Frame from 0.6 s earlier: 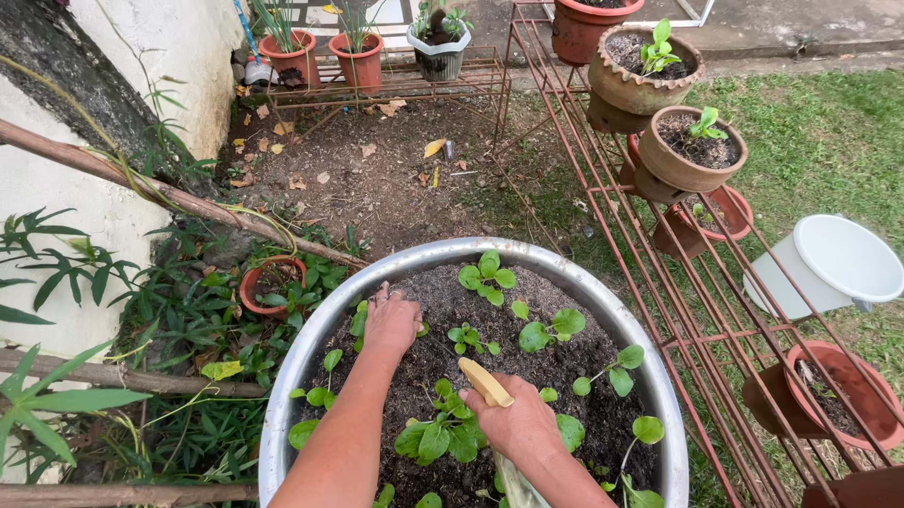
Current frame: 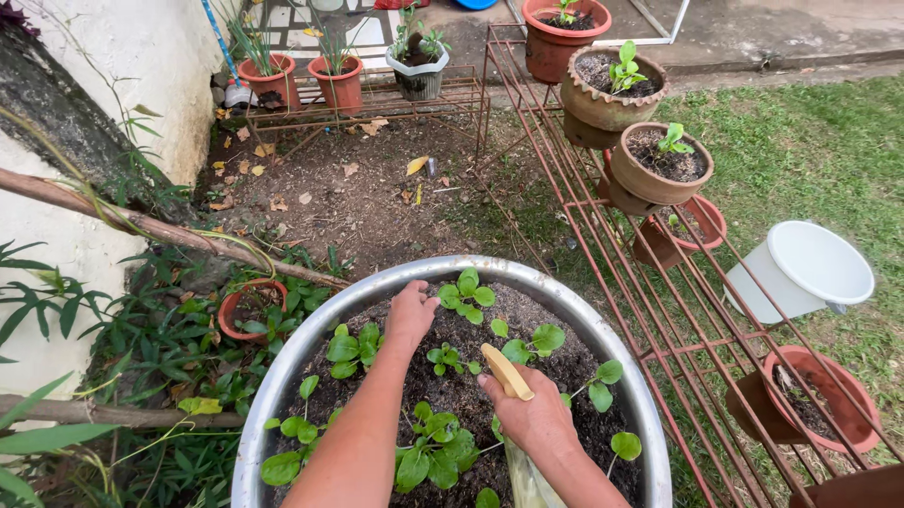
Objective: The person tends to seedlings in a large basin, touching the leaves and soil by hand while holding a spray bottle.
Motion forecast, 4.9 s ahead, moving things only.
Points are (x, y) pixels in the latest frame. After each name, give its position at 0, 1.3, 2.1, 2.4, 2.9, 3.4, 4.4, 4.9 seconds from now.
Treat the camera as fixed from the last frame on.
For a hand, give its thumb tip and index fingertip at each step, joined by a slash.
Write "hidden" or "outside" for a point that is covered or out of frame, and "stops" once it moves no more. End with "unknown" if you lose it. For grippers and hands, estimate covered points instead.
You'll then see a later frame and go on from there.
clear spray bottle with yellow trigger: (525, 459) (559, 458) (599, 481) outside outside outside outside outside
left hand: (436, 301)/(423, 286) (456, 289)/(442, 294) (461, 308)/(430, 303) (526, 333)/(535, 327) (661, 441)/(664, 418) (708, 477)/(712, 448) (739, 501)/(725, 454) outside/(734, 469)
right hand: (482, 380)/(506, 375) (510, 374)/(522, 367) (549, 398)/(558, 397) (589, 423)/(588, 407) outside/(659, 484) outside/(694, 500) outside/(706, 500) outside

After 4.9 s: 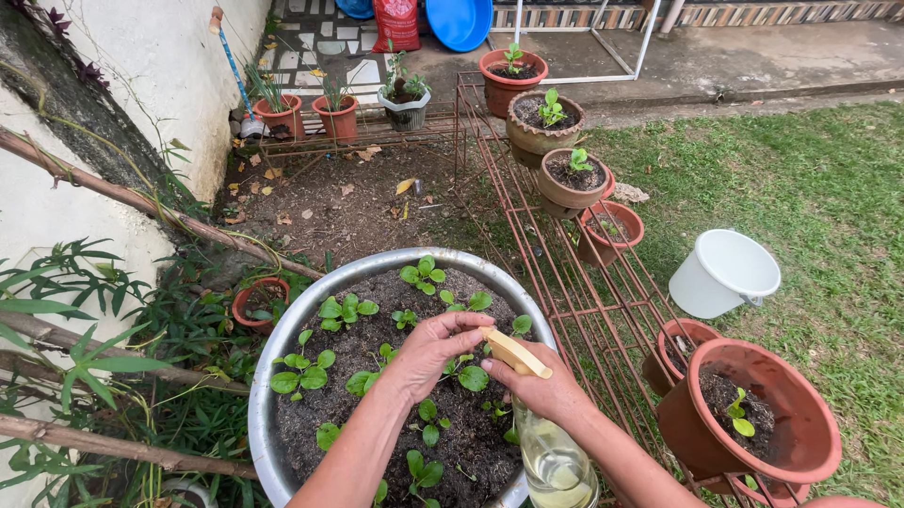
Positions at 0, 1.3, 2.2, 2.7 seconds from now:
clear spray bottle with yellow trigger: (548, 439) (537, 469) (534, 473) (503, 476)
left hand: (481, 334)/(489, 321) (449, 364)/(451, 348) (391, 372)/(394, 362) (375, 382)/(378, 372)
right hand: (483, 366)/(491, 355) (474, 399)/(496, 389) (473, 408)/(492, 402) (435, 419)/(454, 409)

